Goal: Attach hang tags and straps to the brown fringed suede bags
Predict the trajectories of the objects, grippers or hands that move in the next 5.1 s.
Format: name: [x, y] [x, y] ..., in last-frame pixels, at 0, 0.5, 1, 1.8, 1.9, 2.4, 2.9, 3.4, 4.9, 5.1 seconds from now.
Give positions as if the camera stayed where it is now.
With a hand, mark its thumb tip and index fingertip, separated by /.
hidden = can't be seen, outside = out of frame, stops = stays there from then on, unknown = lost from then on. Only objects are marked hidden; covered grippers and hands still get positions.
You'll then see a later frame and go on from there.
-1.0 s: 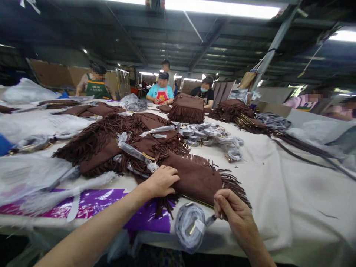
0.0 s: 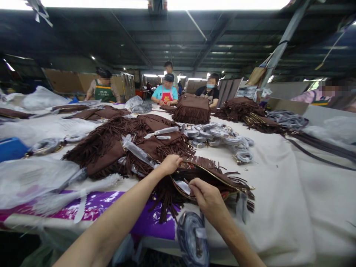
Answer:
brown fringed suede bag: [207, 182] [206, 180] [207, 180] [208, 178] [208, 178] [208, 177] [213, 179] [196, 174] [200, 178] [200, 177]
coiled strap wrapped in plastic: [192, 237] [192, 230] [191, 227] [191, 225] [192, 226] [191, 223] [188, 211] [187, 209] [190, 216] [190, 217]
left hand: [182, 159]/[180, 166] [178, 162]/[184, 162] [173, 176]/[180, 175] [173, 174]/[181, 175] [174, 174]/[181, 175] [176, 174]/[180, 177] [178, 166]/[181, 171] [183, 180]/[186, 179] [187, 186]/[187, 191] [186, 186]/[188, 191]
right hand: [191, 186]/[190, 194] [181, 176]/[181, 181] [182, 176]/[182, 182] [181, 178]/[181, 184] [181, 178]/[181, 184] [181, 178]/[180, 181] [188, 161]/[185, 163] [201, 158]/[196, 160] [191, 184]/[188, 189] [192, 184]/[188, 189]

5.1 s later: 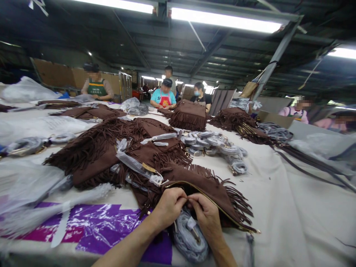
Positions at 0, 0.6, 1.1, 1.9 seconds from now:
coiled strap wrapped in plastic: [190, 237] [186, 239] [184, 232] hidden
left hand: [185, 200]/[187, 206] [182, 196]/[186, 201] [179, 191]/[187, 184] [170, 197]/[176, 199]
right hand: [192, 199]/[187, 204] [193, 198]/[185, 193] [192, 257]/[187, 235] [250, 223]/[233, 209]

